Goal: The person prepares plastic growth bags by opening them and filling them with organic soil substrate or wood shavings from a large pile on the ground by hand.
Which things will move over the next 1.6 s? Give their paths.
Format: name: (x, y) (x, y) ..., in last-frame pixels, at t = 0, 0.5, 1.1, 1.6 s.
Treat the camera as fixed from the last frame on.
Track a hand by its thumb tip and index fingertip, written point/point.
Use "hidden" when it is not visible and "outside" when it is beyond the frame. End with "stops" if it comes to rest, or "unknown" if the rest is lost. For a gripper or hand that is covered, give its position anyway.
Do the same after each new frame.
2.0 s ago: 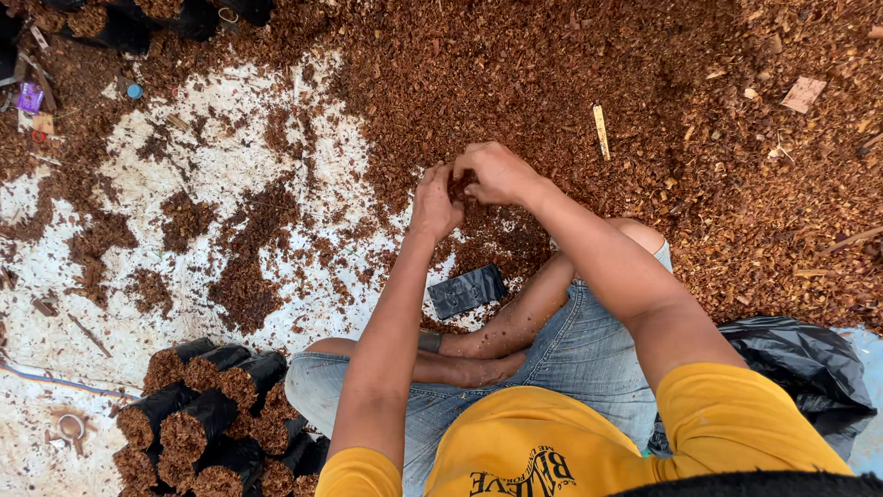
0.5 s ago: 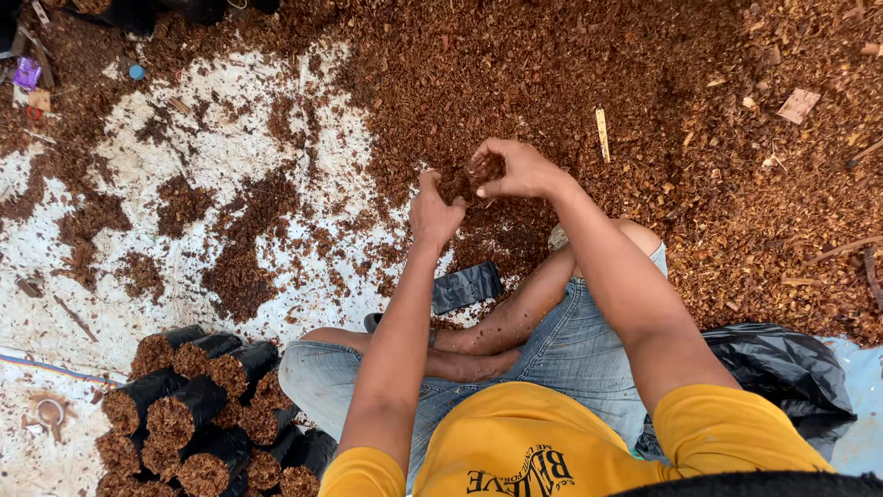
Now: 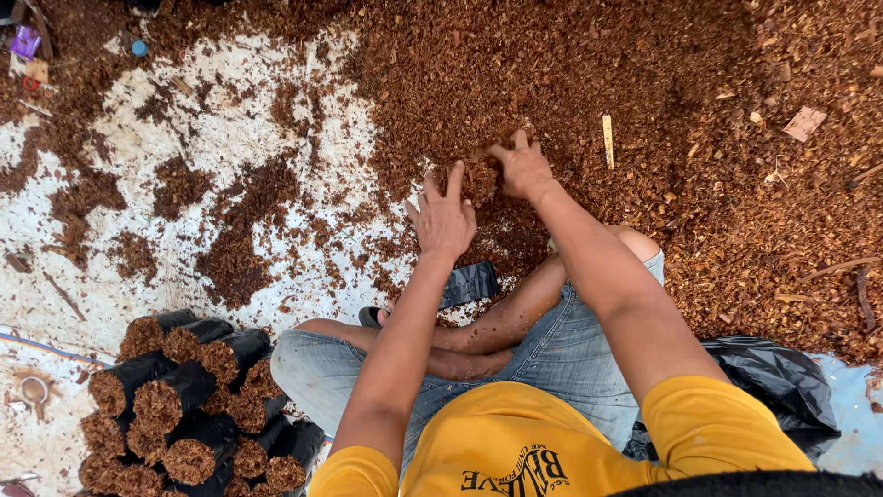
black grow bag filled with substrate: (477, 182) (473, 183) (465, 191) (292, 276)
left hand: (466, 211)/(460, 169) (458, 179)/(458, 179) (463, 201)/(467, 188) (292, 299)/(275, 277)
right hand: (513, 188)/(488, 162) (484, 187)/(485, 160) (474, 190)/(481, 170) (493, 181)/(504, 165)

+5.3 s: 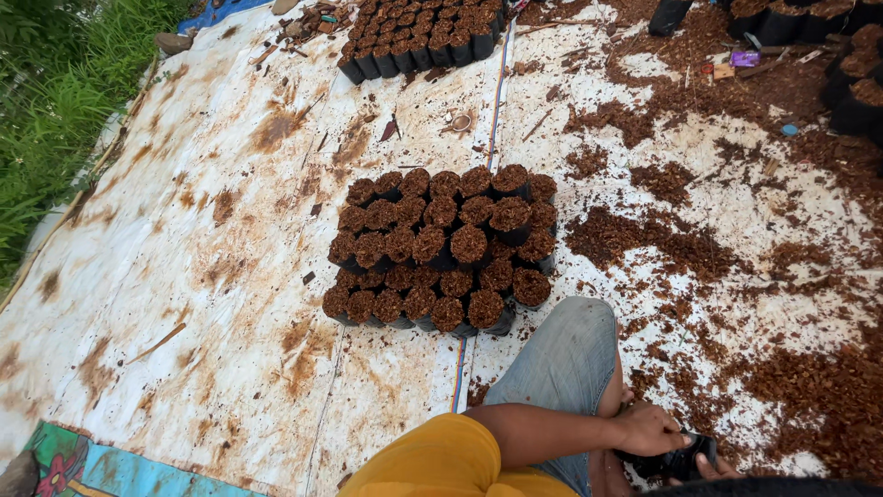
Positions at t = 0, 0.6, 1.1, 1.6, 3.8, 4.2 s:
empty black plastic grow bag: (676, 460) (742, 398) (718, 358) (647, 292) (705, 434) (695, 438)
left hand: (692, 444)/(684, 446) (699, 375)/(697, 372) (670, 323)/(671, 327) (635, 292)/(644, 281) (709, 447)/(707, 442) (682, 425)/(710, 424)
right hand: (701, 452)/(695, 452) (772, 431)/(785, 406) (751, 398)/(773, 377) (720, 443)/(760, 427) (698, 441)/(733, 417) (750, 454)/(752, 425)

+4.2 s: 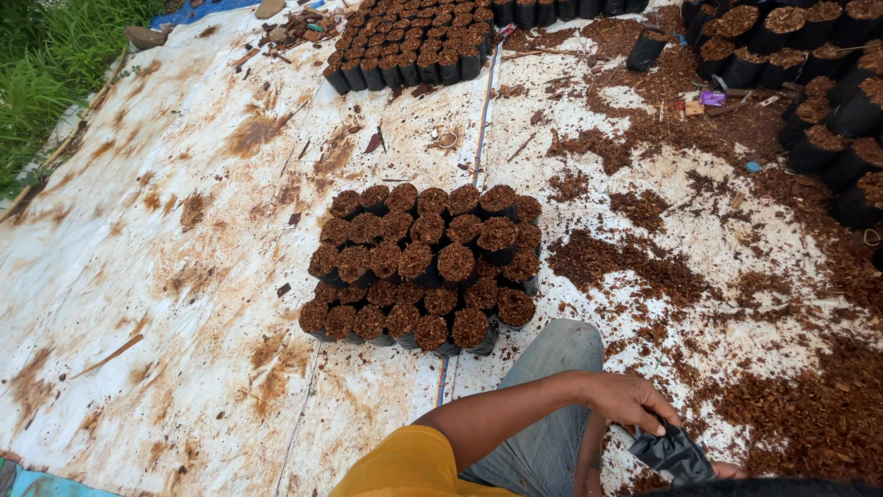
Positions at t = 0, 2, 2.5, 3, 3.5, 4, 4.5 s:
empty black plastic grow bag: (673, 454) (656, 424) (645, 422) (642, 429) (691, 436) (723, 454) (719, 455)
left hand: (663, 441)/(688, 440) (646, 462)/(631, 458) (632, 414)/(613, 401) (638, 396)/(649, 400) (677, 416)/(671, 379) (684, 428)/(697, 398) (676, 413)/(691, 401)

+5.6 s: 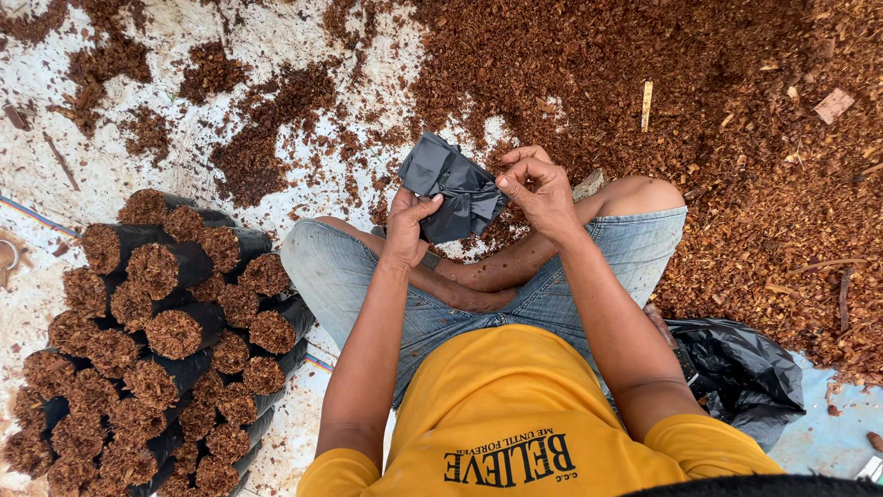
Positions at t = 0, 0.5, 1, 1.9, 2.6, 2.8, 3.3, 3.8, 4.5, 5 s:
empty black plastic grow bag: (451, 189) (451, 187) (462, 202) (482, 213) (474, 219) stops
left hand: (439, 201)/(429, 172) (428, 201)/(429, 174) (455, 205)/(445, 217) (470, 210)/(465, 199) (463, 219)/(452, 202) (461, 218)/(452, 205) (473, 223)/(472, 216) stops
right hand: (499, 186)/(505, 192) (493, 225)/(486, 201) (487, 215)/(487, 187) (502, 212)/(501, 180) (507, 200)/(493, 195) (508, 200)/(492, 186) (501, 213)/(497, 185) (502, 212)/(497, 184) (498, 220)/(494, 187) (497, 222)/(495, 187)

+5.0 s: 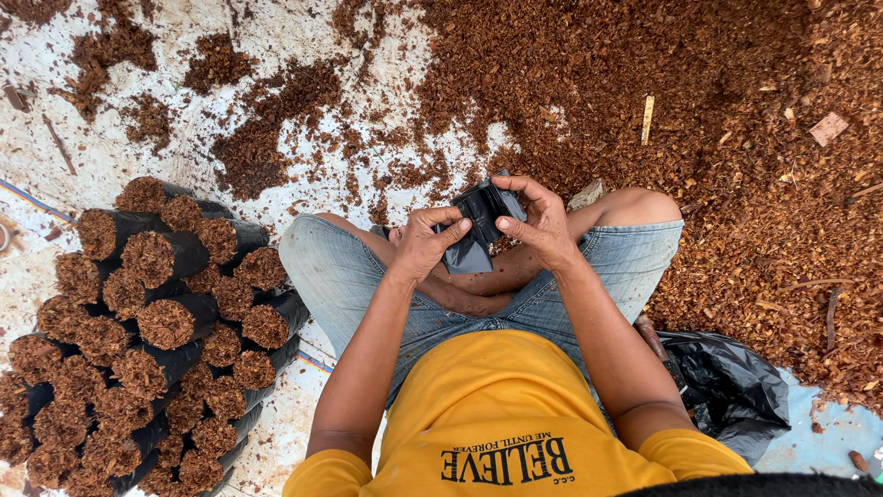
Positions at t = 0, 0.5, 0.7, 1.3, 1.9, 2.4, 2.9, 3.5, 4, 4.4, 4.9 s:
left hand: (473, 226)/(477, 222) (474, 228)/(476, 223) (475, 227)/(477, 221) (475, 224)/(477, 217) (476, 226)/(476, 222) (473, 226)/(475, 219) (473, 226)/(476, 221) (474, 227)/(475, 220) (469, 228)/(470, 222) (464, 227)/(465, 217) (455, 225)/(456, 216)
right hand: (498, 225)/(498, 190) (499, 225)/(498, 192) (498, 226)/(497, 192) (494, 219)/(496, 191) (491, 218)/(494, 193) (485, 223)/(491, 194) (484, 226)/(492, 195) (482, 224)/(492, 190) (496, 217)/(488, 204) stops

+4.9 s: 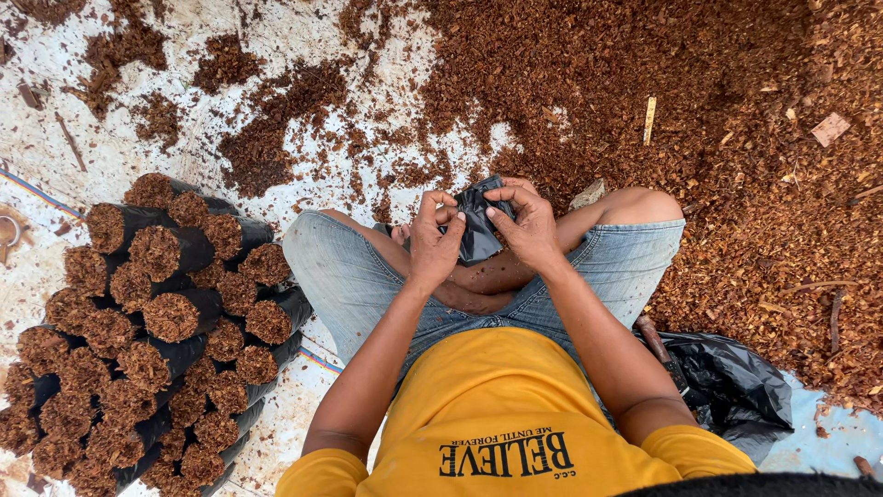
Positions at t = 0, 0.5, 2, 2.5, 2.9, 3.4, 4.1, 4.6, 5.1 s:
left hand: (456, 223)/(457, 214) (473, 223)/(465, 219) stops
right hand: (490, 216)/(490, 200) (509, 208)/(504, 207) (490, 221)/(496, 213) (498, 216)/(494, 214) (492, 218)/(495, 211) (504, 209)/(499, 206) (505, 215)/(496, 212) (496, 216)/(495, 205) (505, 212)/(508, 201)

